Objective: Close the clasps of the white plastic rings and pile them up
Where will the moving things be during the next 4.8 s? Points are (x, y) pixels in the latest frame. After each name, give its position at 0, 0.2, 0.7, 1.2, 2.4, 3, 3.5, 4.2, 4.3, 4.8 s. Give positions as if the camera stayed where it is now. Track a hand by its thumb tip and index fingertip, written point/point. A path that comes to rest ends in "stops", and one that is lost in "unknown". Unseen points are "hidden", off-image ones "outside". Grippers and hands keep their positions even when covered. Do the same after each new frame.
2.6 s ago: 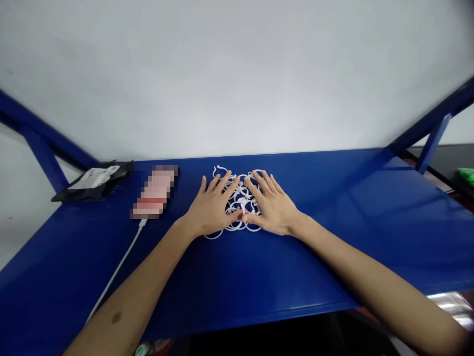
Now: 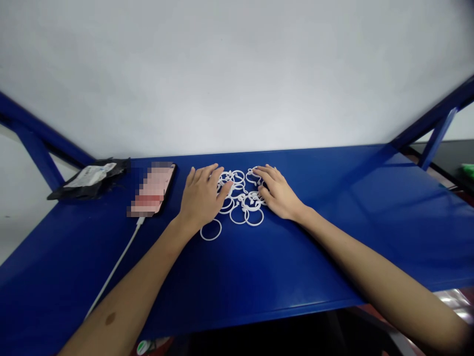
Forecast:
white plastic clasp ring: hidden hidden hidden hidden (268, 200) (273, 221) (272, 224) (272, 228) (272, 225) (307, 182)
left hand: (231, 182)/(227, 170) (229, 178)/(225, 170) (224, 175)/(225, 173) (203, 164)/(218, 172) (252, 199)/(252, 196) (259, 210)/(258, 211) (256, 209)/(257, 215) (258, 210)/(256, 218) (258, 208)/(255, 214) (246, 198)/(246, 201)
right hand: (259, 186)/(252, 171) (261, 176)/(260, 166) (268, 173)/(261, 167) (238, 215)/(233, 203) (271, 210)/(268, 192) (268, 215)/(264, 214) (268, 220)/(264, 221) (268, 229)/(263, 229) (268, 223)/(263, 223) (307, 172)/(301, 169)

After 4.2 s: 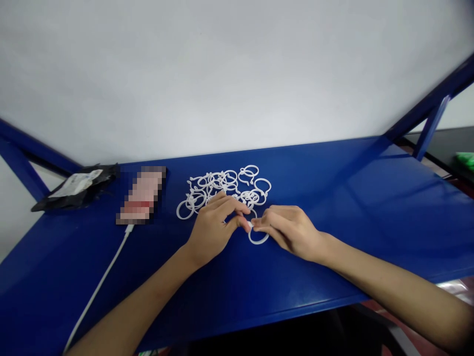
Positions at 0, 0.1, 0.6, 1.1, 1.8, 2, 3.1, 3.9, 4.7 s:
white plastic clasp ring: (258, 232) (258, 229) (300, 179) stops
white plastic clasp ring: (262, 186) (262, 186) (262, 186) (268, 184) (263, 220) (262, 220) (262, 230) (296, 179) (297, 183)
left hand: (249, 211)/(247, 220) (249, 209)/(246, 216) (236, 199)/(238, 202) (239, 202)/(239, 205) (249, 215)/(254, 205) (251, 218)/(254, 207) (249, 218)/(249, 226) (242, 206)/(249, 194) (244, 209)/(246, 193)
right hand: (259, 231)/(255, 231) (259, 224)/(255, 225) (301, 169)/(294, 165) (272, 188)/(269, 190) (263, 208)/(254, 206) (261, 211)/(255, 209) (260, 221)/(255, 224) (284, 176)/(281, 169) (258, 205)/(253, 201)

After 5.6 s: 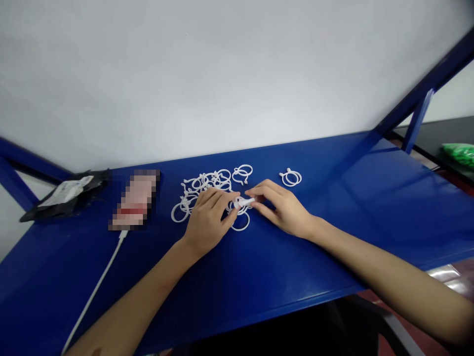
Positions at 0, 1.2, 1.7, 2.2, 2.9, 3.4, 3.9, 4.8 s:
white plastic clasp ring: (245, 203) (259, 198) (253, 221) (253, 224) (282, 176) stops
white plastic clasp ring: hidden hidden hidden hidden hidden (250, 211) (251, 226) (286, 175)
left hand: (237, 204)/(239, 197) (228, 197)/(231, 181) (244, 210)/(243, 202) (242, 208)/(237, 203) (234, 205)/(233, 208) (251, 223)/(251, 222) (245, 215)/(240, 202) (241, 213)/(241, 202)
right hand: (253, 205)/(246, 196) (261, 196)/(251, 192) (253, 212)/(244, 214) (253, 219)/(241, 221) (279, 170)/(280, 167) (254, 204)/(249, 201) (251, 217)/(245, 216) (289, 167)/(283, 166)

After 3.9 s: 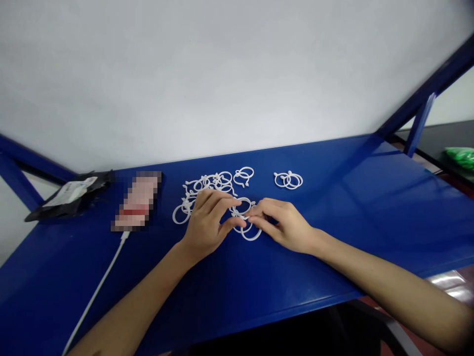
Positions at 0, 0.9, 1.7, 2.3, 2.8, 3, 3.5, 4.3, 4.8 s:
white plastic clasp ring: (251, 229) (287, 178) (287, 180) (287, 180) (287, 180) (287, 180) hidden hidden hidden
white plastic clasp ring: (245, 207) (245, 207) (249, 208) (260, 209) (258, 218) (255, 222) (259, 210) (287, 178) (283, 178)
left hand: (245, 218)/(241, 205) (242, 216)/(242, 204) (248, 217)/(249, 220) (244, 214)/(246, 203) (245, 213)/(246, 211) (245, 213)/(245, 212) (243, 211)/(241, 204) (244, 213)/(243, 213) (250, 219)/(247, 220)
right hand: (251, 220)/(246, 219) (290, 170)/(284, 169) (255, 204)/(251, 199) (261, 198)/(253, 198) (254, 210)/(250, 208) (255, 214)/(251, 217) (260, 201)/(254, 202) (282, 169)/(281, 167) (248, 214)/(252, 216)

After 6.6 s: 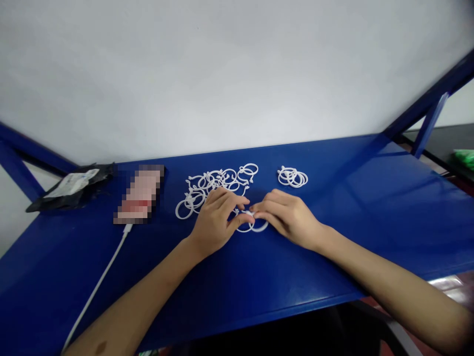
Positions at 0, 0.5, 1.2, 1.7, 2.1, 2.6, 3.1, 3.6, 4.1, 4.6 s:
white plastic clasp ring: (258, 222) (289, 167) (280, 169) stops
white plastic clasp ring: (244, 222) (244, 222) (245, 221) (252, 218) (256, 219) (258, 232) (285, 184) (283, 185) stops
white plastic clasp ring: hidden hidden hidden hidden hidden hidden hidden (245, 215) (255, 217) (258, 227)
left hand: (252, 212)/(249, 206) (248, 211)/(248, 206) (239, 217)/(249, 203) (235, 207)/(246, 204) (249, 210)/(250, 206) (253, 216)/(251, 216) (228, 210)/(243, 203) (240, 205)/(243, 205) (250, 214)/(253, 210) (254, 219)/(248, 213)
right hand: (259, 215)/(252, 215) (293, 161)/(287, 164) (283, 169)/(279, 164) (256, 211)/(256, 212) (257, 211)/(255, 210) (260, 227)/(256, 232) (284, 176)/(280, 175) (277, 183)/(271, 178) (258, 208)/(254, 206) (258, 220)/(254, 223)

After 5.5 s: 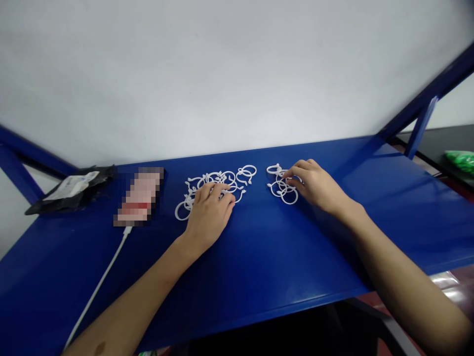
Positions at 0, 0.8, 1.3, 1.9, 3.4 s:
white plastic clasp ring: hidden (249, 198) (250, 200) (259, 210) (256, 229)
left hand: (233, 201)/(233, 201) (249, 212)/(249, 211) (241, 205)/(241, 206) (245, 210)/(254, 199) (252, 216)/(247, 218)
right hand: (287, 180)/(283, 179) (251, 208)/(255, 212) (255, 202)/(252, 201) (259, 198)/(256, 204) (256, 223)/(251, 225)

